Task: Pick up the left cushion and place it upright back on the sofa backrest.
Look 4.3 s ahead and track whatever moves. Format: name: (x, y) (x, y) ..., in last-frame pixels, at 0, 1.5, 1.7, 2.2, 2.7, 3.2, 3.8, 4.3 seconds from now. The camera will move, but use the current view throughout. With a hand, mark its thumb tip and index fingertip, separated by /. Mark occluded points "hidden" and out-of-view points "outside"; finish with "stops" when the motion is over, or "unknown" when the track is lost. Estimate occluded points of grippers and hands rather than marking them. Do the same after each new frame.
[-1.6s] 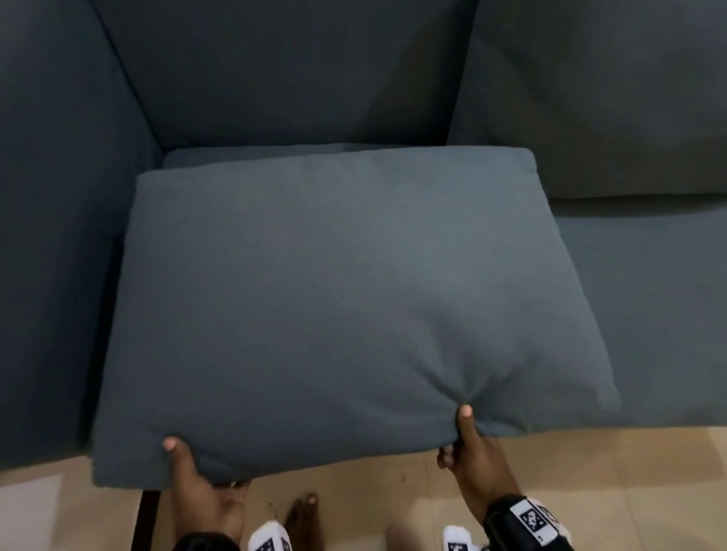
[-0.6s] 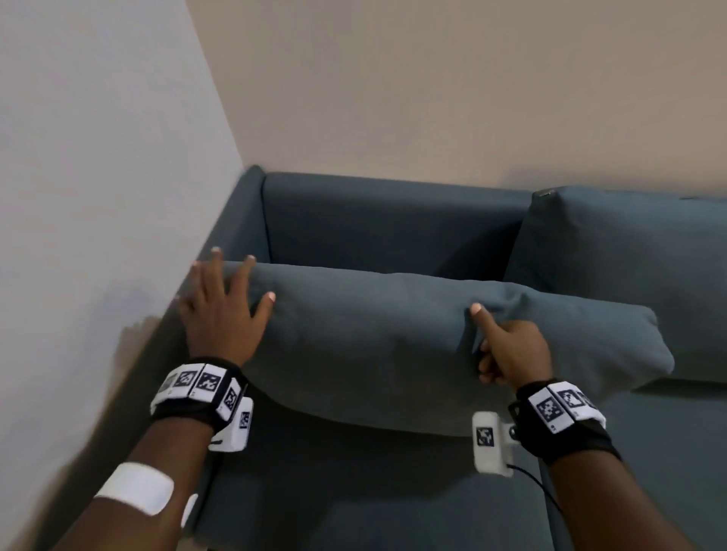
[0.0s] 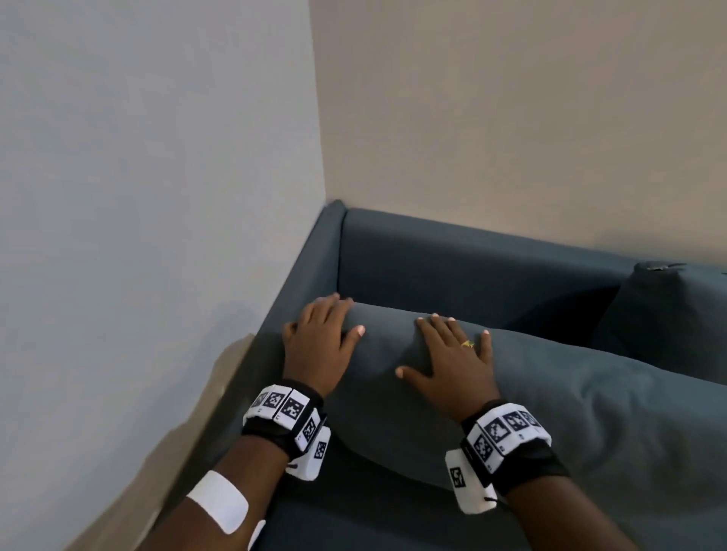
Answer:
grey-blue sofa cushion: (511, 403) (531, 407) (548, 404) (527, 418) (559, 450) (553, 448) (557, 445) (560, 434)
left hand: (354, 321)/(345, 294) (368, 332)/(353, 311) (407, 339)/(389, 314) (527, 376)/(500, 345) (598, 461)/(575, 370) (623, 464)/(588, 370) (629, 474)/(638, 381) (639, 476)/(644, 384)
right hand: (402, 368)/(422, 318) (409, 342)/(432, 295) (453, 373)/(465, 329) (577, 379)/(576, 347) (712, 442)/(698, 398) outside outside outside

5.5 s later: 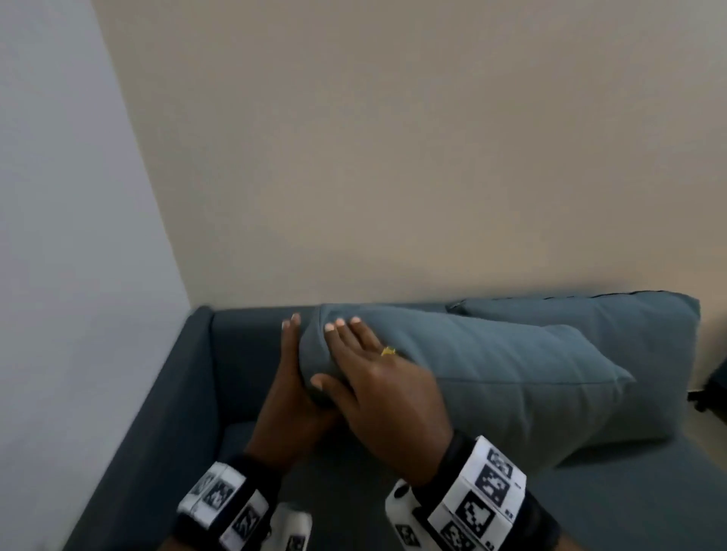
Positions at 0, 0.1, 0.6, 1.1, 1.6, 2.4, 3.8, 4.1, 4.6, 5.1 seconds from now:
grey-blue sofa cushion: (454, 409) (444, 442) (368, 471) (387, 492) (394, 475) (388, 471) (414, 451) (427, 450) (411, 432) (422, 458)
left hand: (366, 414)/(301, 322) (345, 410)/(298, 330) (320, 425)/(276, 346) (326, 411)/(269, 330) (331, 422)/(293, 354) (300, 398)/(283, 361) (296, 373)/(270, 334) (318, 350)/(282, 319) (214, 291)/(212, 296) (292, 350)/(275, 313)
right hand: (323, 380)/(333, 335) (292, 405)/(311, 333) (268, 421)/(265, 337) (299, 426)/(299, 338) (339, 366)/(325, 271) (400, 356)/(409, 282) (556, 356)/(556, 328) (564, 359)/(552, 361) (576, 308)/(566, 330) (601, 347)/(587, 349)

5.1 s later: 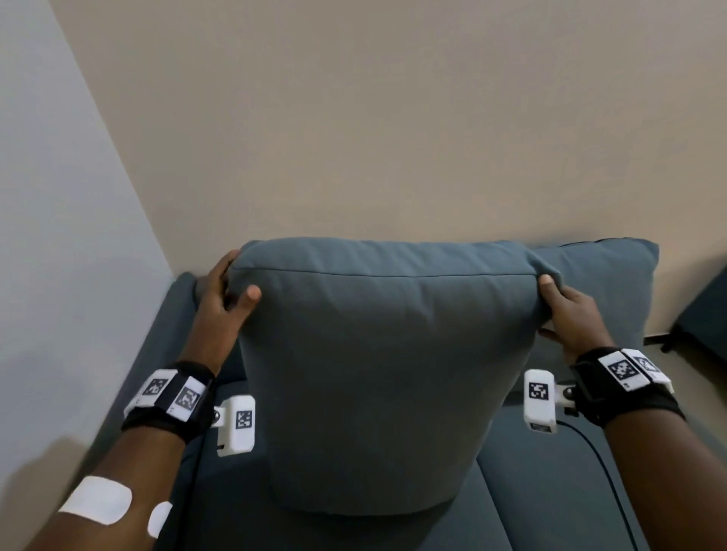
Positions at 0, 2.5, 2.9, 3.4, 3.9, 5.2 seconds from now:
grey-blue sofa cushion: (381, 375) hidden (344, 495) (297, 440) (303, 369) (240, 339)

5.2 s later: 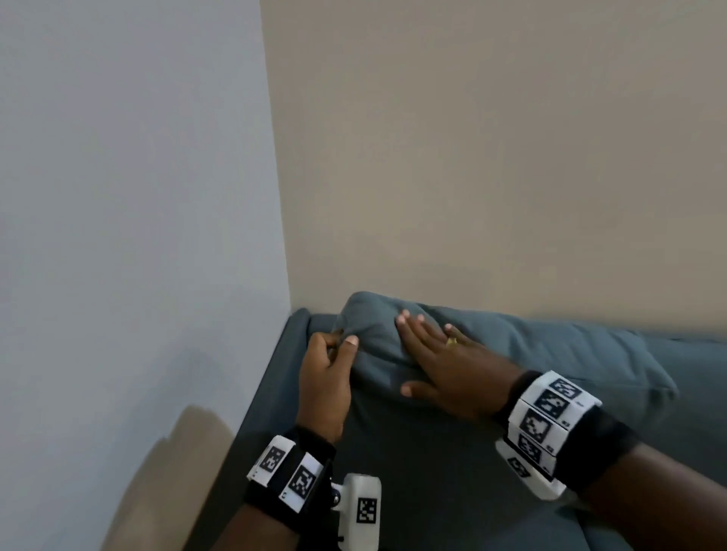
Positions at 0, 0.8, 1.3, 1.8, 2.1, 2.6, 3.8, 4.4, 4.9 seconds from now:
grey-blue sofa cushion: (454, 432) (504, 429) (513, 427) (508, 419) (497, 412) (491, 402) (433, 373) (415, 373) (418, 368)
left hand: (351, 333)/(349, 348) (359, 318)/(355, 329) (496, 386)/(485, 326) (476, 370)/(484, 319) (464, 358)/(471, 310) (486, 352)/(467, 297) (291, 289)/(259, 289) (319, 375)/(316, 371) (307, 364)/(308, 390)
right hand: (395, 356)/(405, 280) (544, 328)/(520, 286) (520, 336)/(517, 290) (626, 348)/(602, 305) (618, 350)/(606, 316) (607, 354)/(637, 318) (517, 380)/(514, 390) (498, 410)/(512, 381) (520, 382)/(509, 384)

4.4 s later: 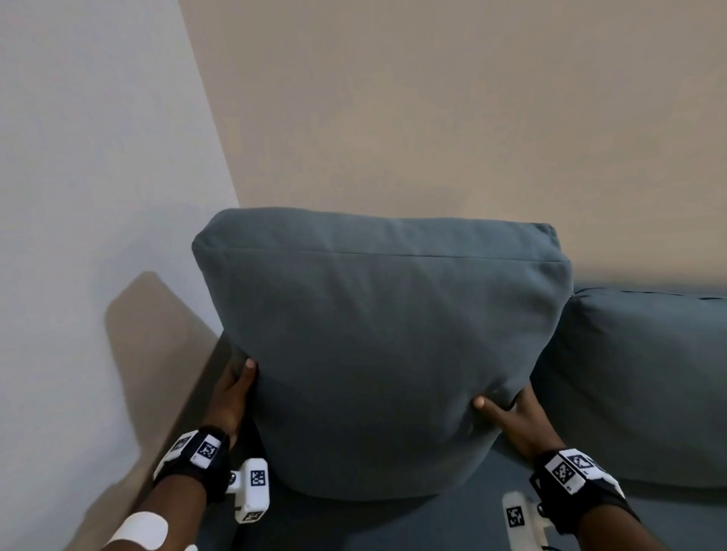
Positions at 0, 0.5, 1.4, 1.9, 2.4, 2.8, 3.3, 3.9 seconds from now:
grey-blue sofa cushion: (375, 352) (369, 367) (424, 481) (376, 470) (262, 524) (229, 538) (231, 501) (238, 489)
left hand: (254, 356)/(257, 347) (200, 368)/(207, 399) (403, 516)/(338, 432) outside outside outside outside outside
right hand: (471, 402)/(495, 359) (500, 376)/(489, 369) (453, 324)/(406, 287) (402, 295)/(387, 289) (313, 291)/(299, 285) (273, 395)/(257, 342) (324, 436)/(337, 462) (341, 436)/(334, 443)

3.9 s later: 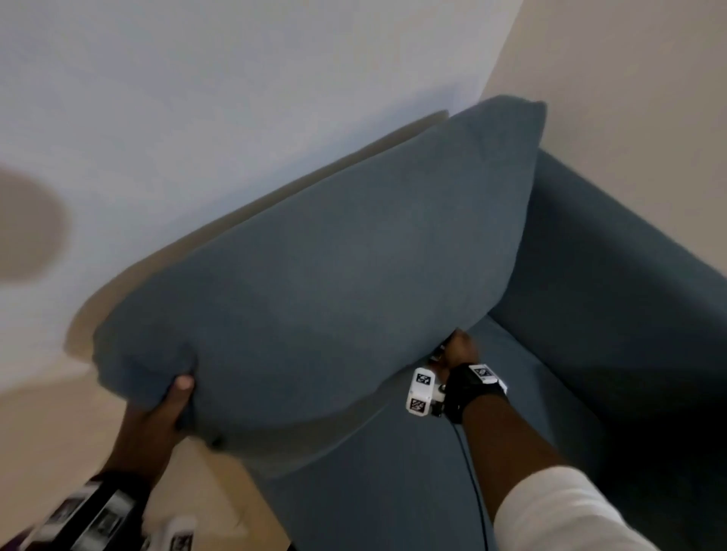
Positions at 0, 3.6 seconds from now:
grey-blue sofa cushion: (341, 290) (575, 265)
left hand: (186, 379)/(184, 343) outside/(709, 267)

